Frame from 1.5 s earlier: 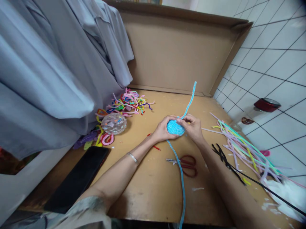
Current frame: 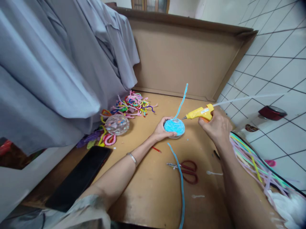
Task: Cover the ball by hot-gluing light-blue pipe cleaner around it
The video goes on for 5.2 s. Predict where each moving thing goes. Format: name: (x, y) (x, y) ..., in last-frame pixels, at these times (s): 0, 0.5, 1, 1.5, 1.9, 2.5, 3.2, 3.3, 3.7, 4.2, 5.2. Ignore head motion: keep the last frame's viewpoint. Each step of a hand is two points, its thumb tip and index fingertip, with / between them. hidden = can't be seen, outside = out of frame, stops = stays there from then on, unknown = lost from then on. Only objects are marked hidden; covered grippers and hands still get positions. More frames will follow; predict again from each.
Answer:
yellow hot glue gun: (202, 113) (196, 116) (195, 116) (195, 116) (195, 116) (196, 116) (200, 115) (201, 117) (195, 127) (201, 133) (201, 133)
left hand: (177, 135)/(171, 120) (178, 138)/(174, 122) (178, 139)/(175, 122) (178, 140)/(175, 122) (178, 140)/(176, 122) (178, 140)/(176, 123) (178, 140)/(176, 122) (178, 140)/(176, 122) (178, 141)/(177, 124) stops
right hand: (200, 119)/(208, 115) (195, 121)/(201, 117) (194, 122)/(200, 118) (195, 122)/(200, 118) (196, 123)/(200, 119) (196, 122)/(201, 118) (198, 120)/(202, 119) (198, 121)/(204, 121) (194, 130)/(201, 131) (182, 127)/(182, 122) (183, 126)/(185, 129)

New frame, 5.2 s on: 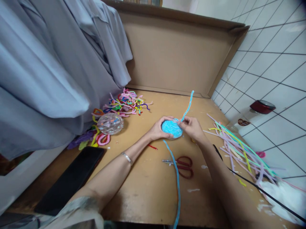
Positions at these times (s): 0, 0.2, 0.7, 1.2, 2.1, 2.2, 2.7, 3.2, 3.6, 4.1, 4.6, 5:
left hand: (174, 138)/(172, 121) (173, 138)/(172, 121) (169, 123)/(171, 122) (170, 124)/(170, 123) stops
right hand: (177, 122)/(180, 125) (178, 123)/(179, 126) (177, 125)/(179, 128) (176, 126)/(178, 129) (176, 127)/(177, 129) (176, 127)/(176, 129) (182, 126)/(174, 124) (178, 124)/(170, 121) (177, 125)/(169, 123) (176, 124)/(168, 120) (175, 125)/(169, 122) (174, 124)/(167, 119)

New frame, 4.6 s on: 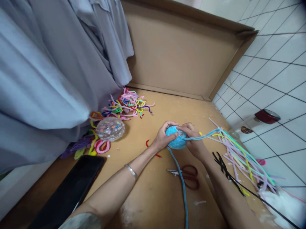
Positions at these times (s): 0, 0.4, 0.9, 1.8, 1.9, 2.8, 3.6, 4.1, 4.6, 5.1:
right hand: (182, 133)/(175, 129) (181, 132)/(173, 126) (182, 134)/(175, 129) (180, 131)/(173, 129) (180, 131)/(173, 128) (186, 134)/(180, 130) (186, 135)/(180, 134) (186, 133)/(179, 130) (183, 136)/(177, 127) (183, 135)/(176, 130)

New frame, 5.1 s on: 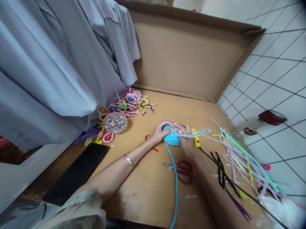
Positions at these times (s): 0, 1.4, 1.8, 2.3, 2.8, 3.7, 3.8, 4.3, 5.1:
left hand: (174, 130)/(172, 128) (179, 141)/(174, 124) stops
right hand: (179, 131)/(173, 126) (179, 127)/(173, 124) (182, 126)/(178, 124) (181, 126)/(176, 123) (182, 127)/(176, 125) (181, 124)/(175, 123) (180, 125)/(175, 123) (176, 127)/(174, 122) (180, 126)/(174, 123)

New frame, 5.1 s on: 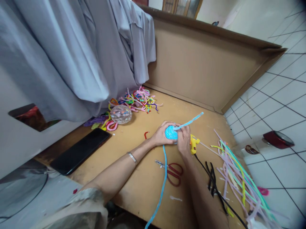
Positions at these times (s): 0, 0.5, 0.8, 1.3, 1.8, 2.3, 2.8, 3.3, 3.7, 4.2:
right hand: (179, 129)/(174, 126) (178, 130)/(174, 125) (176, 131)/(175, 125) (177, 128)/(177, 133) (175, 128)/(173, 130) (174, 127)/(174, 128) (177, 126)/(176, 127) (176, 128)/(175, 128) (174, 130)/(173, 128) (174, 130)/(172, 129)

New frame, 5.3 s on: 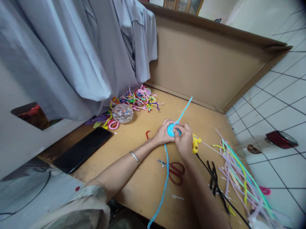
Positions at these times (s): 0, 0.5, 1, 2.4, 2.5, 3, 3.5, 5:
yellow hot glue gun: (196, 143) (193, 139) (191, 136) (196, 124) stops
right hand: (175, 130)/(172, 128) (185, 126)/(185, 125) (189, 138)/(196, 143) (195, 130)/(202, 128) (195, 130)/(202, 128) (194, 130)/(201, 128) (196, 131)/(202, 128) (197, 131)/(202, 128)

